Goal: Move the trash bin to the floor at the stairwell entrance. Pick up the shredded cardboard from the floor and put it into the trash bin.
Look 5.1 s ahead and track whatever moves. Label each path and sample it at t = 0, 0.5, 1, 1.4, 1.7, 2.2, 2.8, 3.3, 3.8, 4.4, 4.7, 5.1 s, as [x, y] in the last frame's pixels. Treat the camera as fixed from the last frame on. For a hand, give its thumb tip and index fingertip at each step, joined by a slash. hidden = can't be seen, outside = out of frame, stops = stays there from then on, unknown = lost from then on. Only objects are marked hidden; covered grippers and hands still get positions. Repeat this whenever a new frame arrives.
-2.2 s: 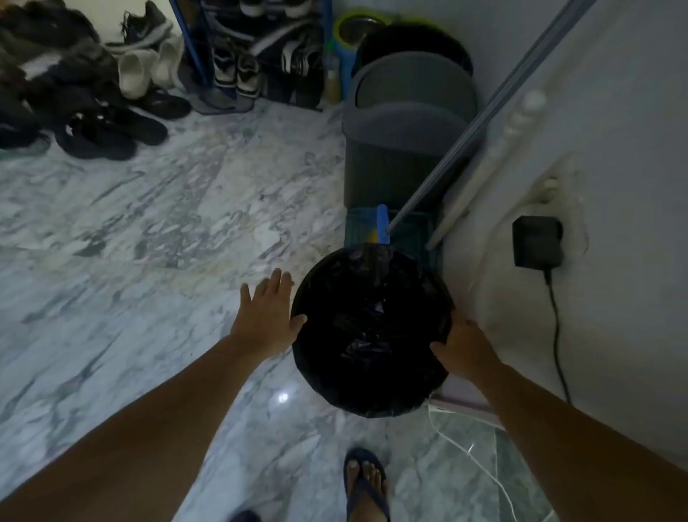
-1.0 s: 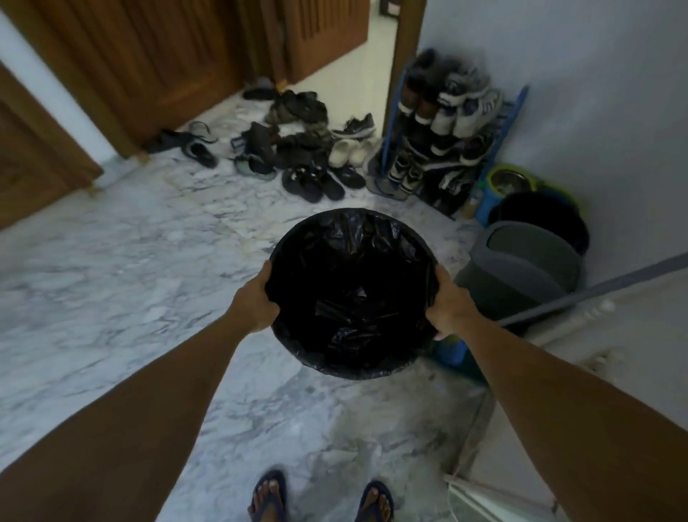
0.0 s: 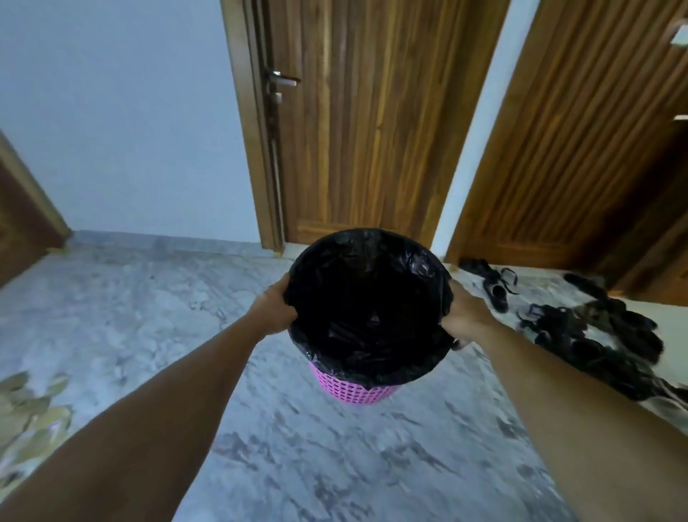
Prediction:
pink trash bin with black liner: [369, 314] [250, 267] [119, 288] [7, 349] outside outside outside outside outside stops
left hand: [296, 314]/[304, 273] [178, 281]/[176, 249] [31, 329]/[12, 300] outside outside outside outside outside outside outside outside outside
right hand: [436, 315]/[435, 277] [303, 241]/[298, 230] [161, 240]/[147, 226] [55, 277]/[26, 265] outside outside outside outside outside [42, 506]/[36, 499] [58, 512]/[30, 506] [33, 510]/[18, 507]

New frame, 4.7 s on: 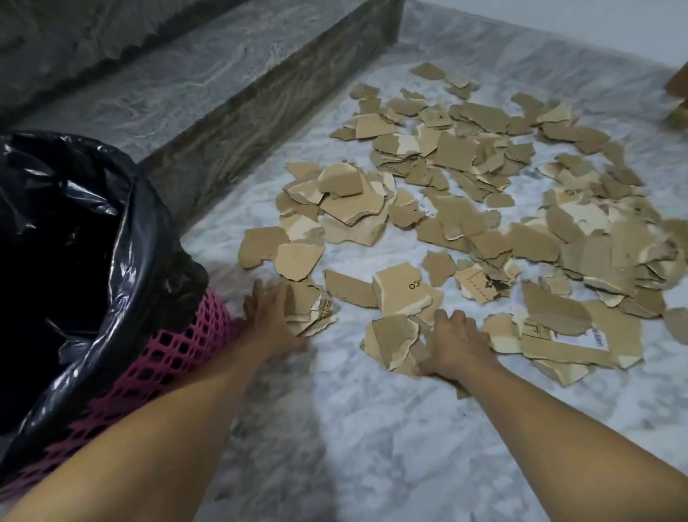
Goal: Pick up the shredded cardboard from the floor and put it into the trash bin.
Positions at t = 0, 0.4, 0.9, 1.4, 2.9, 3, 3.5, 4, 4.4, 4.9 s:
handful of brown cardboard scraps: [306, 308] [310, 308] [308, 310] [321, 304] [354, 300] [345, 290] [162, 182] outside hidden hidden
handful of tan cardboard scraps: [404, 291] [404, 291] [421, 281] [388, 296] [419, 277] [417, 266] [313, 122] [42, 331] hidden hidden
left hand: [310, 345]/[286, 283] [328, 342]/[289, 276] [326, 308]/[278, 301] [340, 294]/[289, 287] [370, 320]/[347, 303] [363, 310]/[340, 292] [213, 206]/[168, 180] outside [134, 228]/[107, 217] [419, 367]/[388, 294]
right hand: [412, 372]/[440, 322] [431, 332]/[444, 311] [412, 251]/[423, 250] [380, 302]/[410, 270] [424, 294]/[432, 263] [424, 286]/[434, 245] [317, 152]/[310, 127] [12, 218]/[60, 207] [336, 236]/[334, 233] [507, 333]/[521, 323]

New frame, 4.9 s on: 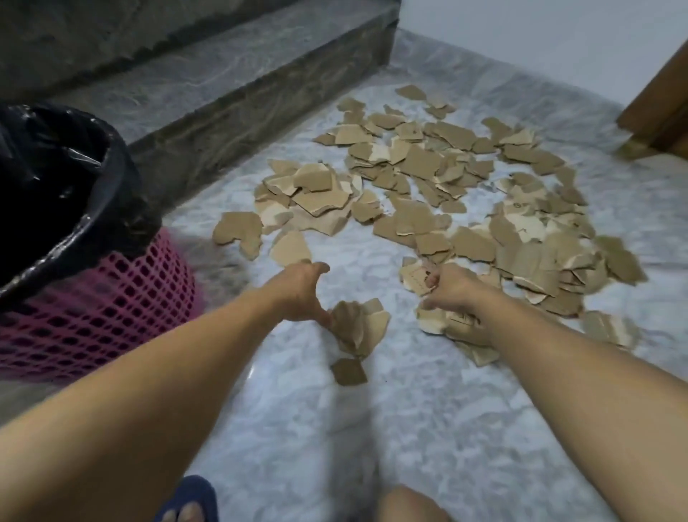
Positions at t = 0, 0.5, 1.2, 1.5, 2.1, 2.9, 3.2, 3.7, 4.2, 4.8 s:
small bunch of cardboard scraps: [359, 326] [366, 323] [351, 326] [335, 328] [398, 294] [372, 285] [336, 257] [145, 127] outside hidden
cardboard scraps with white label: [457, 326] [459, 324] [423, 321] [421, 299] [444, 281] [414, 259] [416, 231] [240, 75] outside hidden
left hand: [336, 323]/[324, 266] [362, 323]/[343, 304] [349, 322]/[343, 322] [347, 330]/[328, 328] [411, 304]/[388, 297] [363, 279]/[358, 255] [321, 246]/[318, 218] [118, 126]/[78, 50] outside [120, 148]/[107, 140]
right hand: [420, 306]/[432, 299] [453, 317]/[520, 332] [434, 327]/[445, 328] [437, 299]/[442, 299] [452, 271]/[482, 274] [410, 258]/[418, 257] [413, 232]/[426, 223] [255, 86]/[272, 68] outside [276, 211]/[281, 194]

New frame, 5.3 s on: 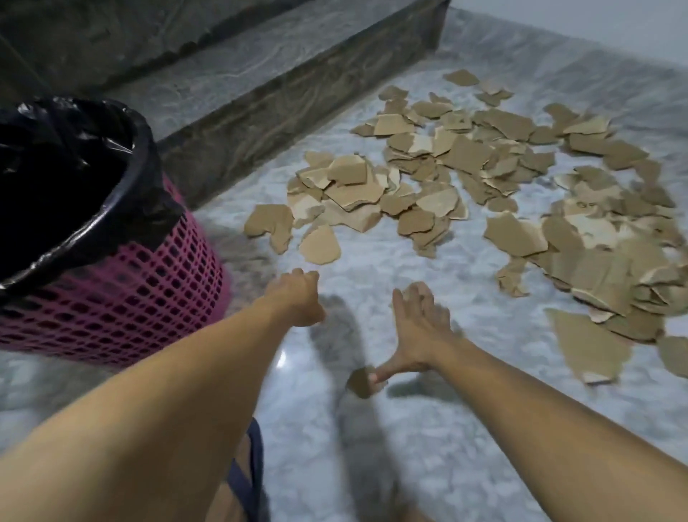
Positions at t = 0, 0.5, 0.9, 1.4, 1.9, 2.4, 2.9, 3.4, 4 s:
large bundle of cardboard scraps: [344, 192] [344, 192] [344, 192] [353, 199] [367, 198] [374, 215] [385, 159] [219, 70] [211, 150]
left hand: [327, 311]/[312, 277] [323, 254]/[292, 232] [319, 219]/[276, 217] [308, 172]/[280, 198] [356, 169]/[318, 185] [358, 203]/[344, 203] [330, 147]/[317, 133] [53, 45]/[22, 21] outside
right hand: [369, 378]/[398, 287] [360, 293]/[392, 237] [369, 219]/[402, 203] [421, 184]/[467, 187] [396, 158]/[406, 174] [385, 194]/[402, 195] [408, 133]/[438, 126] [215, 25]/[231, 14] [51, 143]/[92, 128]

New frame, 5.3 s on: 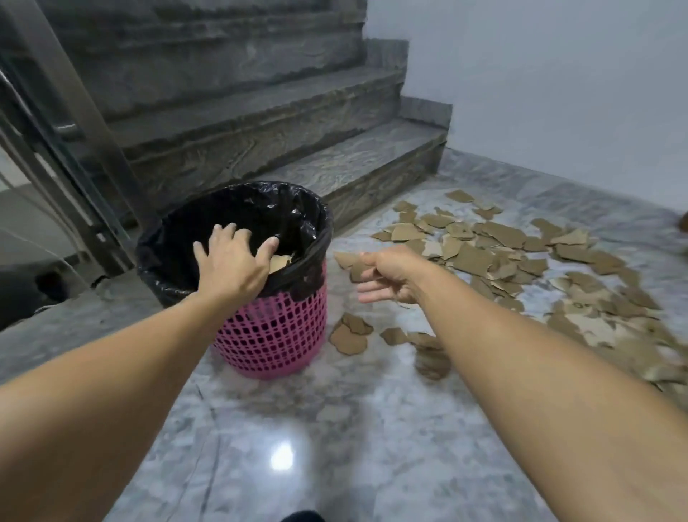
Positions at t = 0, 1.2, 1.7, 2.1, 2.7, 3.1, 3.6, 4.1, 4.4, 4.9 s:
few small brown cardboard scraps: [350, 334] [366, 327] [371, 327] [376, 326] [393, 337] [402, 341] [436, 350] [436, 344] [440, 343] [434, 341]
handful of torn cardboard scraps: [430, 355] [421, 338] [434, 308] [414, 291] [393, 301] [439, 287] [442, 277] [430, 272] [444, 264] [457, 246]
left hand: [271, 237]/[246, 234] [364, 354]/[368, 321] [374, 330]/[372, 323] [381, 318]/[381, 314] [400, 338]/[390, 326] [403, 335]/[398, 334] [440, 339]/[406, 313] [430, 331]/[422, 325] [442, 347]/[426, 328] [434, 346]/[434, 341]
right hand: [356, 261]/[359, 268] [424, 349]/[422, 327] [441, 311]/[443, 304] [420, 293]/[422, 286] [399, 310]/[396, 288] [433, 290]/[439, 273] [432, 277]/[447, 272] [427, 278]/[439, 266] [433, 275]/[444, 268] [448, 261]/[455, 253]

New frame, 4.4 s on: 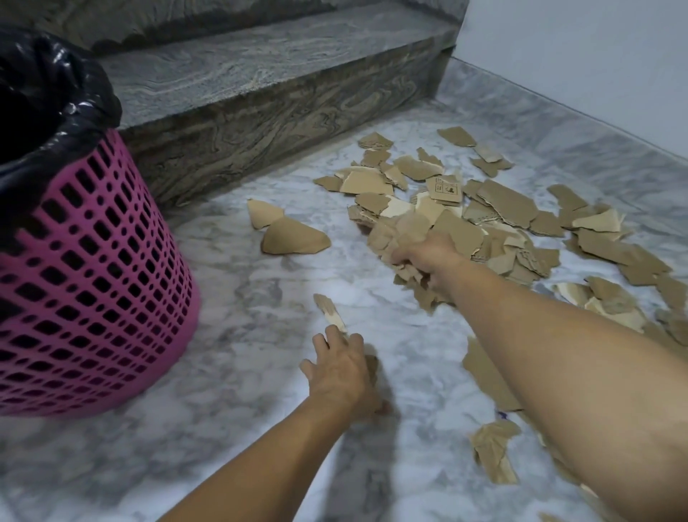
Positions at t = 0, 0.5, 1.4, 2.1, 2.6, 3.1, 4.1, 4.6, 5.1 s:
few small brown cardboard scraps: [371, 379] [361, 378] outside hidden hidden hidden hidden hidden hidden
handful of torn cardboard scraps: [406, 245] [429, 222] outside outside hidden hidden hidden hidden hidden
bundle of flat cardboard scraps: hidden hidden hidden [400, 229] [400, 229] [400, 229] [407, 240] [410, 246] [409, 246]
left hand: [373, 386]/[357, 349] [359, 386]/[361, 378] outside outside [334, 167]/[312, 158] [337, 179]/[308, 173] [345, 211]/[294, 213] [401, 219]/[359, 207] [397, 231]/[385, 216]
right hand: [384, 264]/[406, 253] [409, 248]/[425, 233] outside [113, 25]/[150, 25] [428, 179]/[432, 180] [467, 217]/[472, 219] [477, 234]/[524, 250] [450, 226]/[517, 232] [432, 229]/[447, 229]

